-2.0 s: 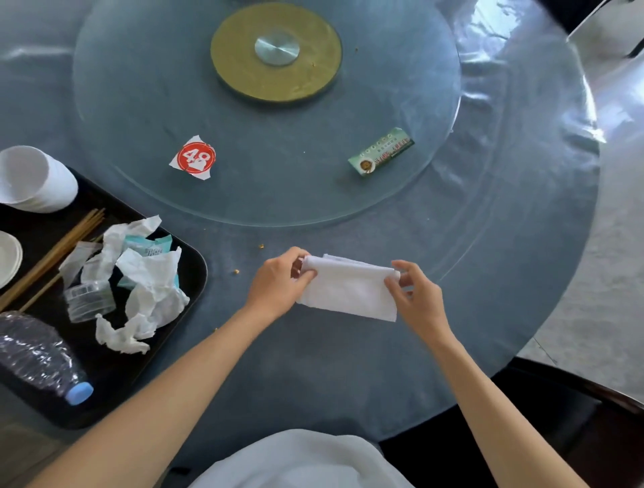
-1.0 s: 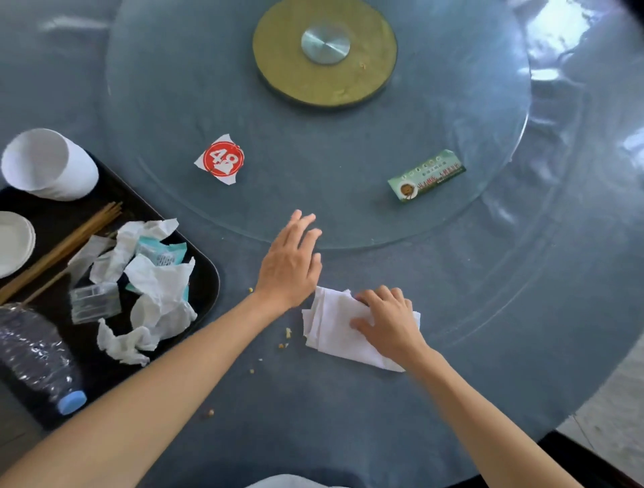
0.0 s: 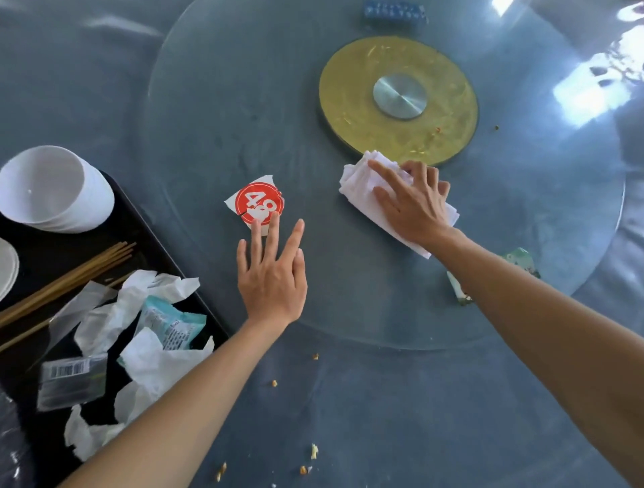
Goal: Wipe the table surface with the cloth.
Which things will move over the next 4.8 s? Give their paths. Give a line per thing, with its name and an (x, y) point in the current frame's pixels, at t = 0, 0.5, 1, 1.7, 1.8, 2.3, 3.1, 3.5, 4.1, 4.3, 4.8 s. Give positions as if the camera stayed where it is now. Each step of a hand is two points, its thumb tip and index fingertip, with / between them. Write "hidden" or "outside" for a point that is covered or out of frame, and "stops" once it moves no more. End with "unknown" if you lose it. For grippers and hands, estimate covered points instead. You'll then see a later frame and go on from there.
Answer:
white cloth: (387, 201) (323, 282) (374, 154) (343, 142) (321, 192) (391, 68) (368, 229) (358, 227) (423, 101) (415, 114) (340, 292)
left hand: (292, 252)/(293, 223) (249, 215)/(257, 187) (264, 199)/(269, 172) (270, 182)/(269, 154) (260, 174)/(262, 147) (278, 161)/(282, 134) (308, 209)/(301, 174) (292, 190)/(294, 162) (300, 202)/(282, 170) (290, 193)/(279, 162) (273, 165)/(270, 137)
right hand: (379, 188)/(373, 161) (311, 277)/(309, 255) (362, 147)/(363, 124) (335, 145)/(324, 119) (324, 205)/(302, 176) (387, 61)/(379, 47) (373, 225)/(358, 202) (360, 237)/(341, 206) (418, 93)/(404, 82) (410, 107)/(403, 95) (352, 298)/(326, 275)

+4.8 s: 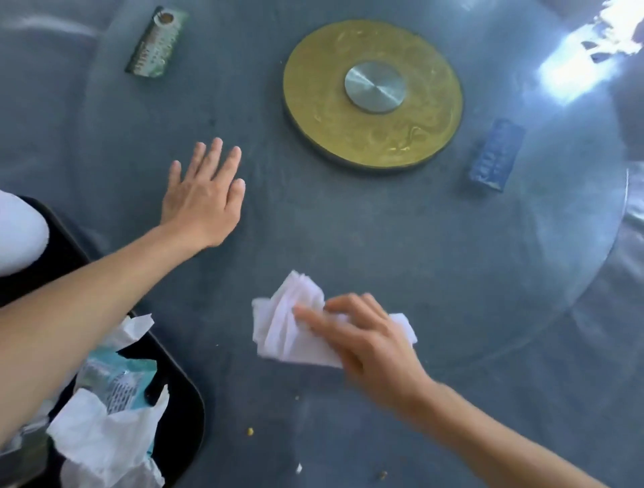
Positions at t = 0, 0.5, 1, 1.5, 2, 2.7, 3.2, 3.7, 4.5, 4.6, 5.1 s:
white cloth: (317, 327) (355, 176) (358, 131) (290, 352) (373, 124) (300, 360) (291, 411) outside (360, 476) outside outside
left hand: (233, 179)/(228, 147) (246, 188)/(255, 158) (282, 222)/(259, 187) (227, 167)/(224, 136) (255, 190)/(238, 160) (280, 360)/(284, 325) (247, 398)/(266, 369) outside (331, 458)/(358, 421) (307, 487)/(333, 446) outside
right hand: (331, 331)/(298, 310) (356, 178)/(340, 154) (360, 129)/(347, 117) (307, 361)/(260, 352) (366, 115)/(357, 103) (305, 364)/(274, 341) (307, 395)/(270, 372) outside (379, 456)/(367, 423) (358, 484)/(346, 449) outside

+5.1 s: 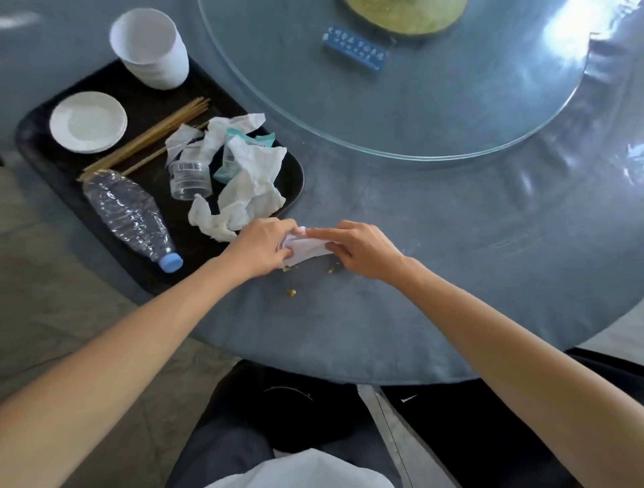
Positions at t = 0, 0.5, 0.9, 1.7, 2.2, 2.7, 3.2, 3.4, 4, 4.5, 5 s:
white cloth: (312, 247) (334, 235) (348, 220) (349, 230) (349, 230) (349, 230) (349, 230) (349, 230) (349, 230) (344, 214) (352, 229)
round black trash bin: (297, 415) (297, 415) (297, 415) (297, 415) (297, 415) (286, 413) (287, 452) (277, 485) (254, 477) (261, 417) (275, 394)
left hand: (292, 252)/(299, 232) (303, 233)/(318, 219) (320, 225)/(335, 210) outside/(154, 464) (268, 474)/(255, 466) (274, 447)/(264, 438) outside/(258, 487) outside outside (236, 466)/(204, 444) (254, 437)/(222, 418)
right hand: (332, 242)/(308, 229) (354, 233)/(350, 212) (370, 220)/(366, 198) (249, 477)/(231, 441) (303, 422)/(299, 398) (310, 399)/(297, 386) (315, 434)/(296, 413) (310, 462)/(288, 436) (300, 442)/(280, 415) (343, 227)/(325, 205) (364, 241)/(341, 222)

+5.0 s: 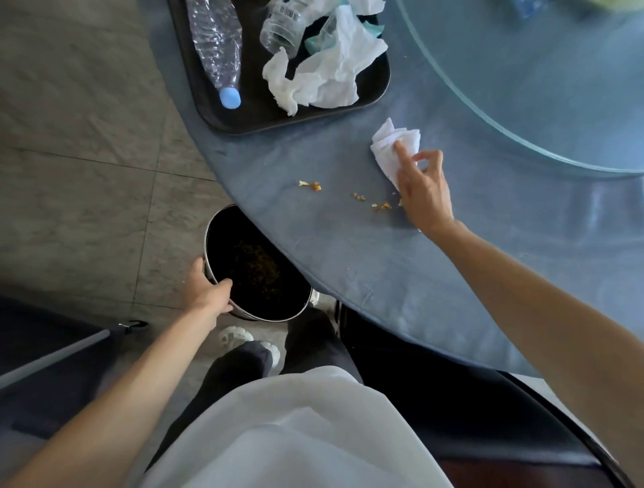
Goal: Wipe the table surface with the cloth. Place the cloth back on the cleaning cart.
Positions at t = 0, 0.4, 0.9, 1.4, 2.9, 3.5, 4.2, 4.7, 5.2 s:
white cloth: (402, 161) (358, 168) (252, 212) (313, 170) (240, 293) (238, 301) (90, 368) outside outside
round black trash bin: (257, 267) (252, 266) (243, 261) (250, 260) (243, 298) (247, 298) stops
left hand: (225, 284)/(207, 258) (218, 287)/(194, 259) (207, 287)/(186, 263) (211, 288)/(190, 262) (215, 317)/(208, 305) (218, 319)/(214, 305) (98, 352)/(106, 338) outside outside
right hand: (407, 180)/(397, 148) (365, 195)/(352, 150) (270, 239)/(244, 202) (327, 183)/(310, 146) (242, 285)/(241, 274) (243, 296)/(241, 289) (93, 357)/(109, 330) outside outside

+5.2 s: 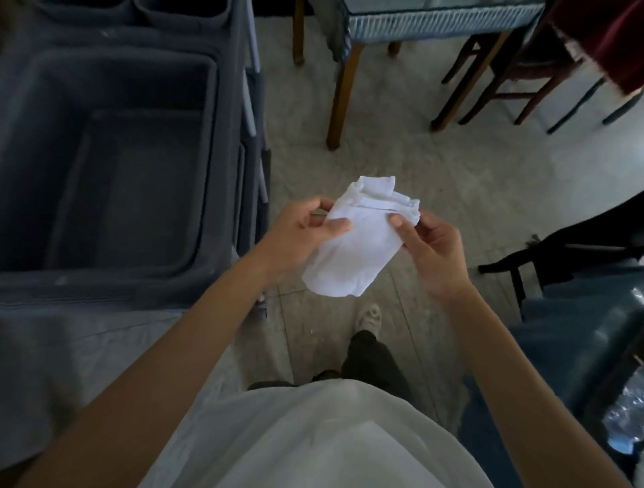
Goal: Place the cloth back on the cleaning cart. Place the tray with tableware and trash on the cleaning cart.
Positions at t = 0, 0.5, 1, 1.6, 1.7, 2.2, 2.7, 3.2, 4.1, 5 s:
white cloth: (359, 237) (376, 127) (303, 56) (227, 29) (228, 38) (236, 55) (235, 69) (221, 54) stops
left hand: (348, 221)/(345, 216) (387, 114)/(372, 90) (301, 30)/(297, 7) outside outside (251, 5)/outside (245, 22)/(218, 9) (256, 7)/outside (530, 194)/(581, 226) outside
right hand: (395, 218)/(385, 222) (418, 57)/(413, 65) outside outside outside outside (247, 15)/outside outside (501, 186)/(508, 212) outside

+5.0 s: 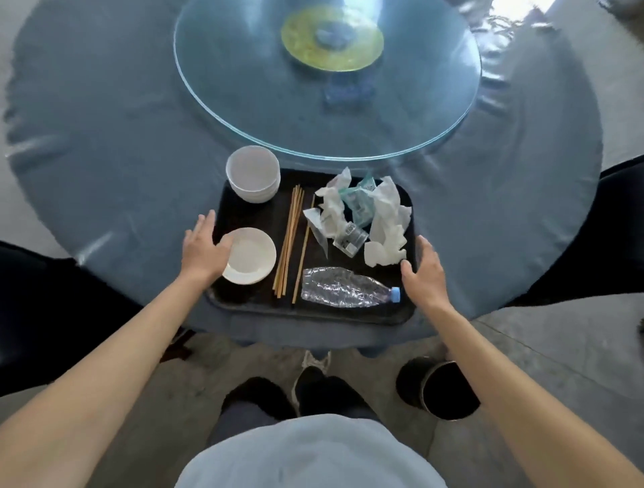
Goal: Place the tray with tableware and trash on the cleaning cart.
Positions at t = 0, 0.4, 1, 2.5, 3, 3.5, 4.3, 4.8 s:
black tray with tableware and trash: (312, 247) (311, 243) (312, 243) (433, 340) outside hidden outside outside
left hand: (228, 236)/(211, 213) (218, 235)/(211, 222) (212, 238)/(217, 226) (311, 226)/(327, 221) unknown
right hand: (404, 265)/(421, 241) (412, 257)/(412, 243) (412, 255)/(412, 240) outside/(611, 462) outside unknown

